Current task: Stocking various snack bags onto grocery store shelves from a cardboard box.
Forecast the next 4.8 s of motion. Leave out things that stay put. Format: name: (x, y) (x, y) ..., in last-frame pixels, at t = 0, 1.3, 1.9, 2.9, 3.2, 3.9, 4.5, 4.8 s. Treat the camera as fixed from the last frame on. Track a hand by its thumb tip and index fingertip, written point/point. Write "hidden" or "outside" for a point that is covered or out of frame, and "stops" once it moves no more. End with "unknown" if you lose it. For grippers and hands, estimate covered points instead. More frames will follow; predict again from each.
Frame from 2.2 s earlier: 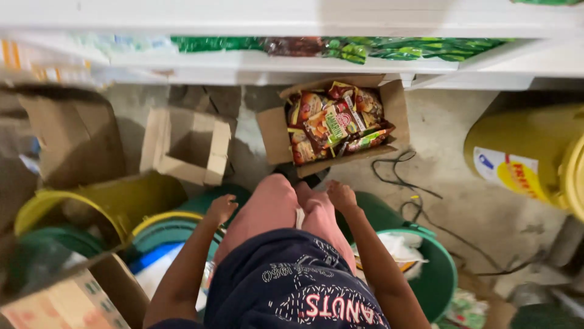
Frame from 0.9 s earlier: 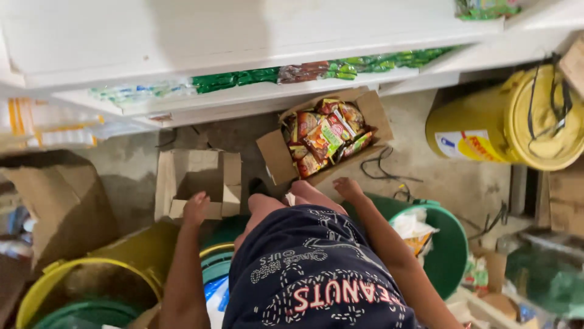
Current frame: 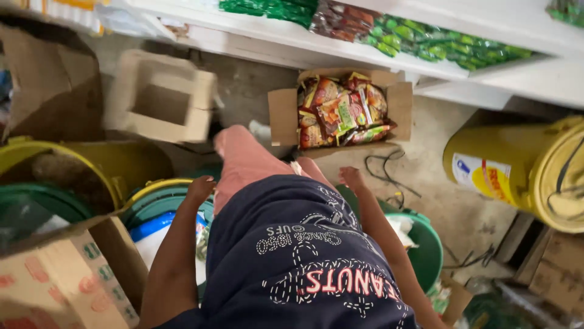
empty cardboard box: (162, 97) (152, 69) stops
left hand: (217, 183)/(213, 178) (234, 96)/(238, 91) (238, 102)/(244, 100) (233, 92)/(239, 88) (239, 101)/(245, 100) (256, 94)/(258, 90) (277, 124)/(277, 120) (298, 130)/(298, 128)
right hand: (340, 178)/(337, 173) (282, 204)/(285, 204) (283, 177)/(287, 177) (273, 157)/(273, 160) (274, 158)/(276, 160) (286, 159)/(290, 159) (326, 162)/(327, 159) (341, 159)/(342, 160)

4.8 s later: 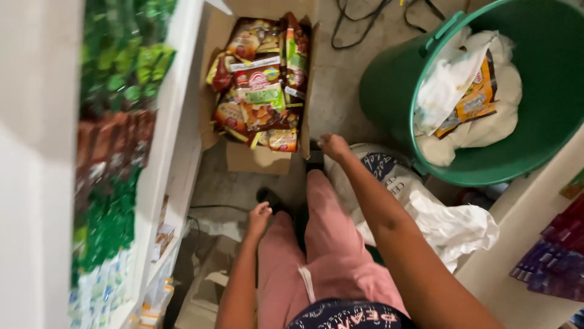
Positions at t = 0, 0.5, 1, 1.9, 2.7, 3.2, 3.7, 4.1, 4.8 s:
open cardboard box of snack bags: (259, 84) (259, 84) (254, 88) (254, 96) (260, 120) stops
tamarind candy bag: (260, 93) (260, 93) (260, 93) (260, 93) (269, 129) (274, 133) (271, 127) (277, 122) (264, 112)
tamarind candy bag: (296, 59) (296, 59) (296, 59) (296, 59) (302, 97) (305, 132) (283, 150) (291, 149) (277, 137)
tamarind candy bag: hidden hidden hidden hidden (301, 79) (301, 79) (301, 79) (294, 84) (293, 87)
left hand: (271, 206)/(269, 200) (269, 154)/(268, 154) (263, 147)/(267, 152) (253, 148)/(257, 152) (269, 140)/(249, 138) (267, 138)/(270, 139) (272, 147)/(270, 139) (284, 145)/(280, 141) (254, 124)/(237, 116)
right hand: (318, 143)/(320, 137) (309, 123)/(317, 117) (310, 118)/(314, 108) (312, 136)/(314, 136) (300, 118)/(294, 106) (310, 141)/(306, 141) (288, 127)/(285, 120) (290, 109)/(302, 99) (311, 111)/(305, 110)

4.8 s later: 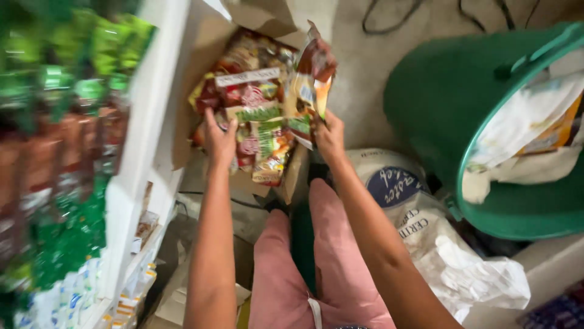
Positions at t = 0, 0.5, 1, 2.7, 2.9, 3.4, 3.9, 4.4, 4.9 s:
tamarind candy bag: (253, 108) (240, 118) stops
tamarind candy bag: (266, 144) hidden hidden (239, 163) (239, 163) (255, 158) (234, 168) (230, 198) hidden
left hand: (236, 121)/(214, 106) (247, 231)/(252, 190) (220, 277)/(203, 238) unknown
right hand: (319, 118)/(311, 115) (329, 222)/(331, 206) (308, 252)/(305, 234) (263, 175)/(264, 160) (278, 150)/(277, 121) (281, 143)/(279, 130) (267, 163)/(266, 158) (269, 202)/(272, 172) unknown

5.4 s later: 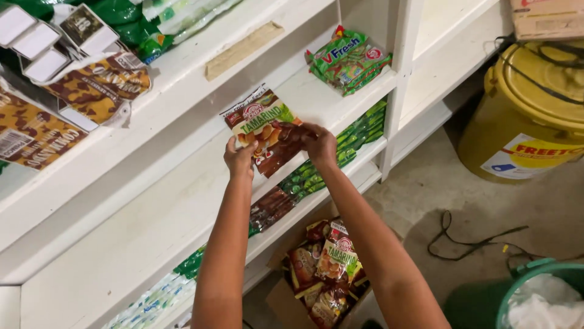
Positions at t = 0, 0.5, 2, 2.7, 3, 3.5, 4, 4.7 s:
tamarind candy bag: (339, 256) (339, 256) (329, 246) (325, 274) (323, 266) (246, 116) (258, 122) (260, 113)
tamarind candy bag: (265, 128) (250, 148) (250, 148) (250, 148) (250, 148) (250, 148) (250, 148) hidden
left hand: (256, 143)/(236, 136) (241, 153)/(216, 141) (331, 261)/(328, 259) (323, 287)/(325, 275) (312, 285)/(307, 266) (232, 129)/(205, 112) (266, 111)/(253, 100) (285, 118)/(260, 99)
right hand: (301, 139)/(301, 127) (344, 176)/(344, 170) (357, 284)/(361, 280) (346, 286)/(348, 273) (354, 293)/(352, 272) (280, 107)/(282, 97) (307, 116)/(311, 106) (338, 266)/(329, 260)

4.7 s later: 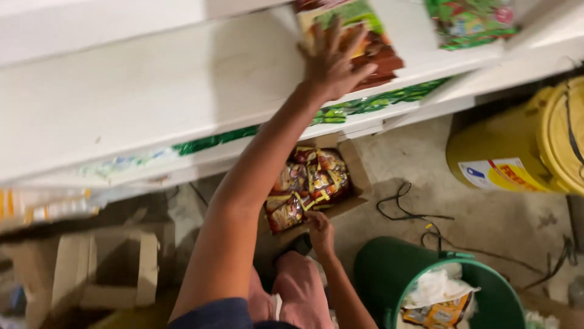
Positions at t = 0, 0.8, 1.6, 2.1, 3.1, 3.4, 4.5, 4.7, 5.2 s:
tamarind candy bag: (347, 38) (283, 60) stops
left hand: (373, 71)/(363, 26) (197, 290)/(200, 274) (230, 250)/(227, 238) (226, 286)/(221, 274) (233, 322)/(234, 320) (229, 320)/(228, 313) (271, 325)/(268, 322) outside (241, 248)/(235, 247)
right hand: (313, 222)/(308, 213) (289, 252)/(290, 248) (312, 240)/(311, 236) (311, 229)/(310, 227) (313, 239)/(307, 232) (317, 239)/(314, 234) (323, 269)/(325, 266) (335, 271)/(338, 266) (289, 207)/(285, 201)

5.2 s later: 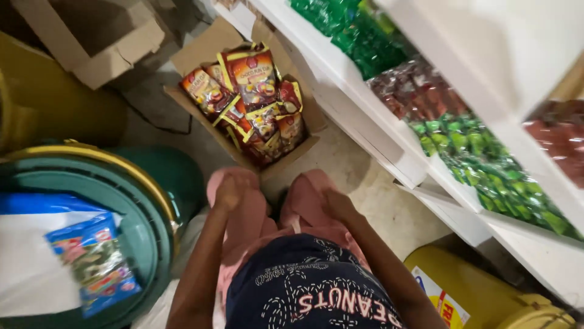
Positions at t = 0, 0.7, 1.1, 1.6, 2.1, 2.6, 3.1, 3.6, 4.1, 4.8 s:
open cardboard box of snack bags: (246, 102) (275, 126) (287, 138) (281, 153) stops
Choco Fun Cup bag: (253, 77) (253, 77) (253, 77) (253, 77) (284, 120) (301, 141) (326, 143) (323, 140) (324, 148) (334, 137)
left hand: (249, 186)/(244, 179) (233, 116)/(226, 104) (221, 109)/(205, 110) (216, 113)/(215, 116) (277, 133)/(267, 103) (285, 149)/(282, 128) (298, 150)/(301, 123) (309, 127)/(308, 116) (315, 150)/(312, 127) (272, 151)/(297, 121)
right hand: (321, 202)/(321, 194) (294, 172)/(289, 168) (322, 176)/(333, 163) (301, 169)/(297, 161) (314, 128)/(304, 113) (320, 125)/(314, 120) (344, 115)/(343, 112) (345, 121)/(344, 115) (341, 118)/(337, 114) (359, 110)/(352, 112)

